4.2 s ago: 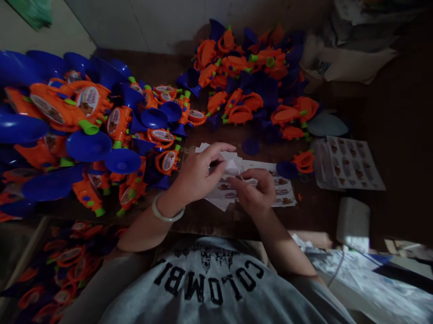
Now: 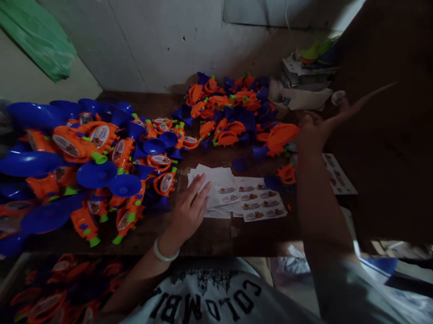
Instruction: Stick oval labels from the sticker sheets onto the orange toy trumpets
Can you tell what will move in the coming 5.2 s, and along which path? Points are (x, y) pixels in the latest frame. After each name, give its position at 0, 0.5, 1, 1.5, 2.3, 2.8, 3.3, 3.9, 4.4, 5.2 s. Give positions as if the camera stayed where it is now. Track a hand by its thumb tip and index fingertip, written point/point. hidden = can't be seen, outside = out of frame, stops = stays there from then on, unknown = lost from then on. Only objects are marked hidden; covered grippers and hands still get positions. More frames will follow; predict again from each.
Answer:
orange toy trumpet with blue bell: (281, 138) (226, 210) (213, 190) (214, 192) (214, 191) (210, 193) (244, 176) (215, 189) (215, 189) (166, 177)
oval printed sticker: (340, 98) (249, 147) (225, 197) (221, 197) (219, 197) (216, 199) hidden hidden hidden hidden
oval printed sticker: (375, 93) (338, 121) (285, 160) (274, 161) (278, 155) (296, 144) (328, 171) (221, 192) (219, 194) hidden
left hand: (206, 198)/(212, 181) (225, 215)/(232, 205) (216, 203)/(206, 172) (222, 207)/(209, 175) (217, 202)/(207, 175) (215, 207)/(206, 183) (232, 214)/(220, 182) (213, 206)/(207, 182) (218, 204)/(212, 186) (175, 201)/(187, 193)
right hand: (301, 115)/(355, 86) (240, 171)/(274, 145) (236, 193)/(279, 168) (230, 192)/(269, 166) (229, 190)/(272, 167) (233, 183)/(280, 160) (239, 185)/(298, 163) (230, 186)/(235, 185) (226, 188)/(234, 187) (235, 178)/(242, 165)

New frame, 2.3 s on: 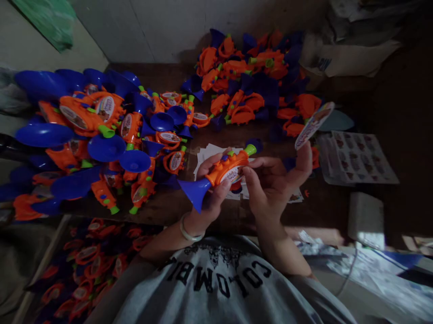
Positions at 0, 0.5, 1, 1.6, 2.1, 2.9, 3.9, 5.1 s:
nearly used-up sticker sheet: (227, 162) (227, 162) (227, 162) (227, 162) (227, 162) (227, 162) (225, 168) (257, 170)
orange toy trumpet with blue bell: (225, 170) (221, 172) (262, 154) (227, 167) (227, 167) (173, 153) (171, 163) (171, 163)
oval printed sticker: (314, 125) (344, 110) (390, 146) (233, 172) (231, 173) hidden hidden hidden
left hand: (228, 181)/(217, 153) (226, 187)/(217, 161) (243, 196)/(232, 161) (223, 186)/(217, 160) (229, 184)/(223, 164) (184, 179)/(196, 171) (235, 160)/(227, 138) (236, 158)/(235, 148)
right hand: (242, 170)/(303, 141) (247, 162)/(314, 132) (254, 164)/(338, 138) (243, 164)/(250, 164) (239, 167)/(248, 167) (249, 159)/(257, 145) (242, 176)/(255, 155) (251, 187)/(257, 174)

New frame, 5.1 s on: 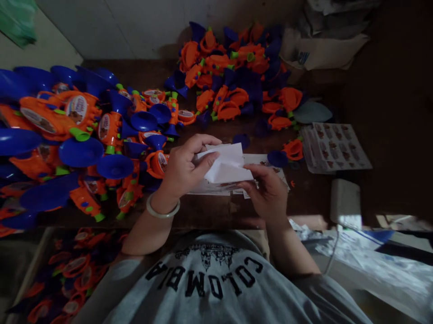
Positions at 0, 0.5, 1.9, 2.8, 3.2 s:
nearly used-up sticker sheet: (225, 165) (220, 165) (228, 167) (215, 172) (216, 170)
oval printed sticker: hidden hidden hidden (286, 143) (260, 144)
left hand: (219, 155)/(218, 144) (214, 151)/(215, 146) (217, 157)/(219, 152) (196, 139)/(196, 137) (202, 143)/(202, 140)
right hand: (236, 182)/(241, 169) (236, 179)/(236, 173) (245, 179)/(246, 169) (263, 194)/(287, 171) (244, 185)/(277, 164)

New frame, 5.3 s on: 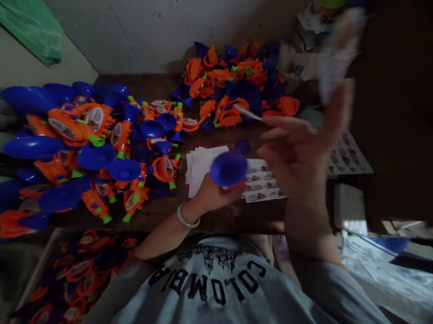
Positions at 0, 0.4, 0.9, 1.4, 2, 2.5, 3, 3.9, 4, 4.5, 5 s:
orange toy trumpet with blue bell: (228, 177) (218, 165) (225, 169) (225, 170) (223, 169) (226, 168) (210, 163) (218, 171) (219, 171) (216, 169) hidden
oval printed sticker: hidden (279, 129) (272, 131) (270, 131) (275, 127) (264, 126) (225, 149) (221, 178) (221, 179) (220, 174) hidden
oval printed sticker: hidden (238, 174) (230, 175) (229, 175) (227, 176) (227, 177) hidden hidden hidden hidden hidden
left hand: (242, 184)/(236, 176) (219, 168)/(217, 151) (229, 181)/(229, 163) (228, 182)/(220, 162) (225, 182)/(216, 169) (224, 180)/(215, 159) (224, 179)/(211, 153) (225, 190)/(222, 159) stops

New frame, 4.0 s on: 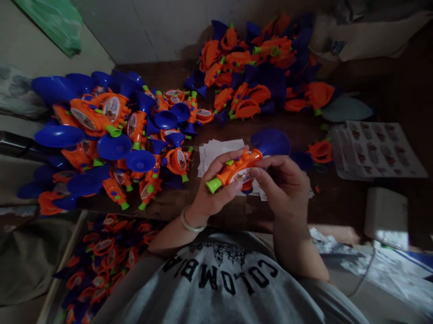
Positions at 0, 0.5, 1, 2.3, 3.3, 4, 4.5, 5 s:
full sheet of oval stickers: (278, 175) (278, 175) (278, 175) (246, 157) (251, 168) (253, 178) (269, 156) (242, 157)
orange toy trumpet with blue bell: (239, 167) (235, 165) hidden (96, 91) stops
oval printed sticker: (242, 176) (240, 172) hidden (91, 84) stops
right hand: (250, 169)/(255, 167) (250, 161)/(274, 140) (269, 197)/(264, 184) (284, 188)/(280, 169) (269, 174)/(263, 170) (233, 211)/(225, 212) (251, 179)/(258, 162) (276, 161)/(285, 151)

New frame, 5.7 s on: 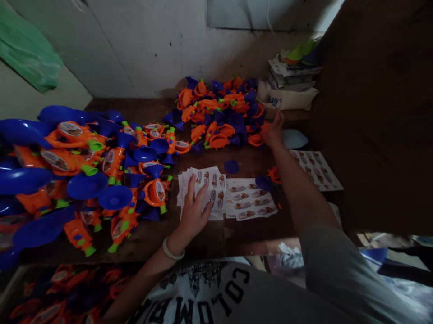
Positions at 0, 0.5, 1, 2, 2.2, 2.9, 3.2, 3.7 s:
orange toy trumpet with blue bell: (267, 131) hidden hidden (206, 200) stops
oval printed sticker: hidden hidden (218, 202) (209, 205) (209, 205) (208, 208) (209, 208) (210, 204)
oval printed sticker: (278, 105) (277, 129) (275, 189) (251, 172) (251, 172) (251, 168) (253, 167) (258, 166)
left hand: (208, 201)/(207, 183) (220, 199)/(218, 184) unknown

